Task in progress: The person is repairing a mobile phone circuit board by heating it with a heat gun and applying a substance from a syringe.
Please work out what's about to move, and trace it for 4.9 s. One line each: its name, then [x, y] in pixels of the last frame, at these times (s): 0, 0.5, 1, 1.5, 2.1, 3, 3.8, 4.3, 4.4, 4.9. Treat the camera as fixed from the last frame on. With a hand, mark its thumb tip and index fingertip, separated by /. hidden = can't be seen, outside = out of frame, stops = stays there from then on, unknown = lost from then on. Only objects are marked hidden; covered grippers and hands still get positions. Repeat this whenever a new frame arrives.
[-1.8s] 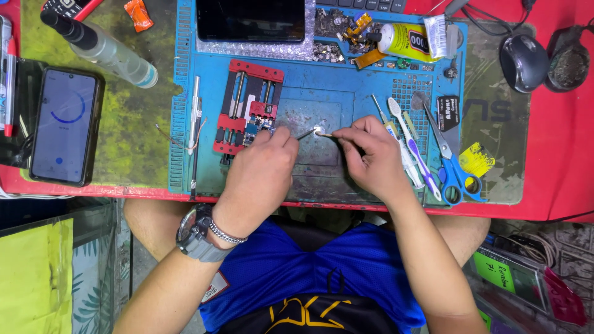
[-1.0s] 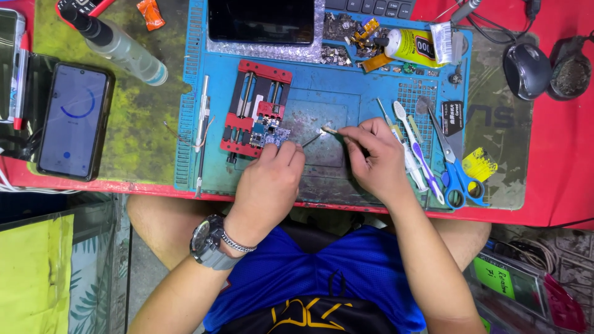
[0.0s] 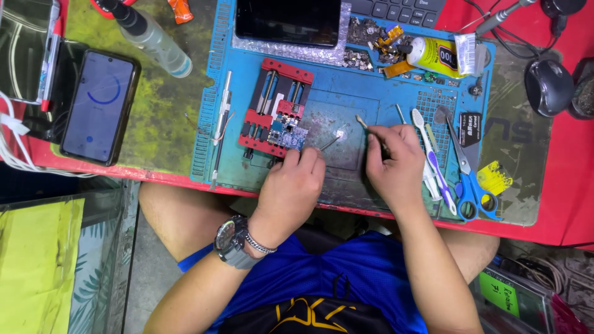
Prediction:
red clamp holder with circuit board: [276, 109] [276, 109] [276, 111] [281, 116] [292, 125] [282, 127] [284, 131] [283, 154] [284, 154] [299, 159]
metal tweezers: [328, 145] [320, 169] [312, 176] [391, 150] [388, 141] stops
left hand: [312, 167]/[314, 159] [301, 185]/[307, 170] [287, 165]/[249, 118] [300, 166]/[259, 130] [291, 186]/[268, 144] [276, 182]/[255, 149] [284, 107]/[315, 108] [263, 182]/[264, 132] [265, 185]/[266, 132] [319, 144]/[320, 139]
right hand: [374, 135]/[368, 128] [381, 137]/[379, 125] [340, 180]/[337, 170] [417, 183]/[416, 188] [380, 181]/[385, 180] [315, 168]/[316, 141] [322, 269]/[321, 247] [342, 250]/[342, 230] [345, 241]/[346, 222] [337, 180]/[335, 171]

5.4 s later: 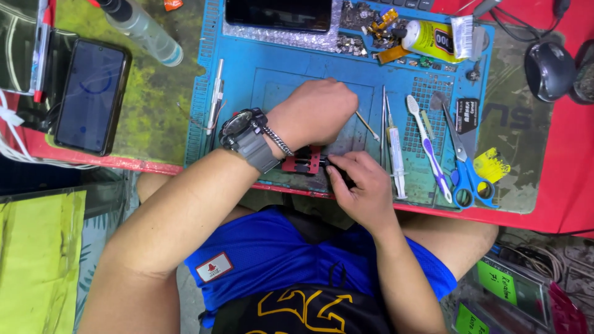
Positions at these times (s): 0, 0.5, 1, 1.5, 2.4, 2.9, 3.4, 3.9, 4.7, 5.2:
red clamp holder with circuit board: [297, 156] [275, 140] stops
tiny silver charging port: [316, 140] [298, 162] [278, 186] hidden hidden hidden hidden hidden [304, 163] [305, 164]
left hand: [333, 118]/[330, 122] [283, 171]/[292, 170] [281, 193]/[282, 182] [290, 176]/[299, 170] [287, 172]/[292, 164] [298, 171]/[301, 164] [303, 173]/[308, 164] [301, 170]/[305, 163] stops
right hand: [329, 166]/[326, 157] [325, 163]/[326, 154] [325, 172]/[327, 158] [336, 153]/[331, 142] [335, 155]/[336, 138] [336, 156]/[336, 139] [339, 154]/[337, 139] [329, 159]/[339, 138] [328, 156]/[326, 153] [324, 163]/[328, 155]

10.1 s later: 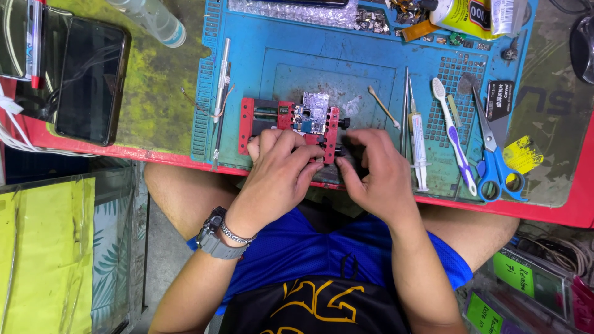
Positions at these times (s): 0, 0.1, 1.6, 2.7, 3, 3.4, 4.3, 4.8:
left hand: [319, 166]/[320, 157] [319, 166]/[321, 156] [319, 169]/[319, 156] [320, 162]/[323, 158] [320, 163]/[324, 157] [310, 168]/[311, 163] [311, 164]/[312, 152] [288, 154]/[255, 108]
right hand: [339, 156]/[344, 138] [344, 152]/[344, 146] [341, 155]/[343, 147] [344, 154]/[343, 144] [344, 154]/[343, 143] [342, 155]/[343, 145] [345, 148]/[346, 138] [352, 138]/[352, 126]

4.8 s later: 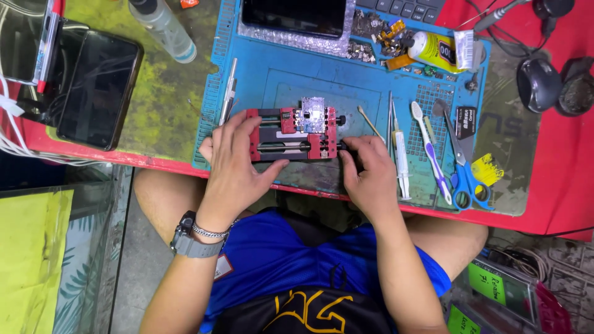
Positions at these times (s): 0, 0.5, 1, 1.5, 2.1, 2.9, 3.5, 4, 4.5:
tiny silver charging port: [324, 154] [324, 154] [333, 145] [334, 144] [333, 145] [331, 146] [330, 146] stops
left hand: [286, 163]/[260, 120] [309, 165]/[312, 155] [323, 159]/[324, 158] stops

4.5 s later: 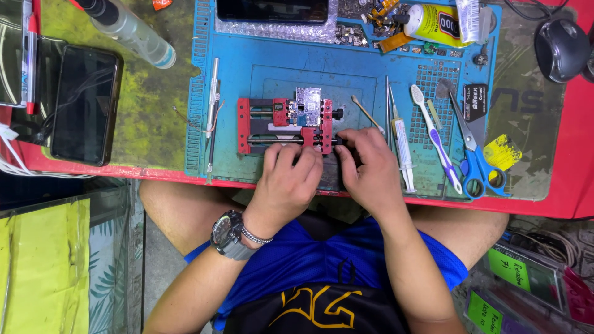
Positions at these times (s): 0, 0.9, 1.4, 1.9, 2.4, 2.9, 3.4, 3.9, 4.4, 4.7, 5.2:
syringe with needle: [401, 137] [401, 137] [401, 137] [400, 139] [351, 217] [343, 208] [344, 208] [344, 204] [344, 202] [343, 202] [340, 199]
left hand: [316, 160]/[317, 154] [314, 157]/[318, 151] [314, 162]/[319, 154] [287, 195]/[273, 198] [320, 178]/[280, 125] [327, 184]/[279, 126] [328, 182]/[282, 127] [330, 179]/[281, 127] stops
right hand: [338, 145]/[338, 133] [338, 145]/[335, 134] [338, 145]/[335, 135] [396, 157]/[411, 141] [358, 230]/[365, 214] [344, 228]/[349, 208] [349, 226]/[346, 206] [360, 234]/[345, 203] [361, 234]/[346, 202] [359, 232]/[343, 202] [354, 224]/[335, 203]

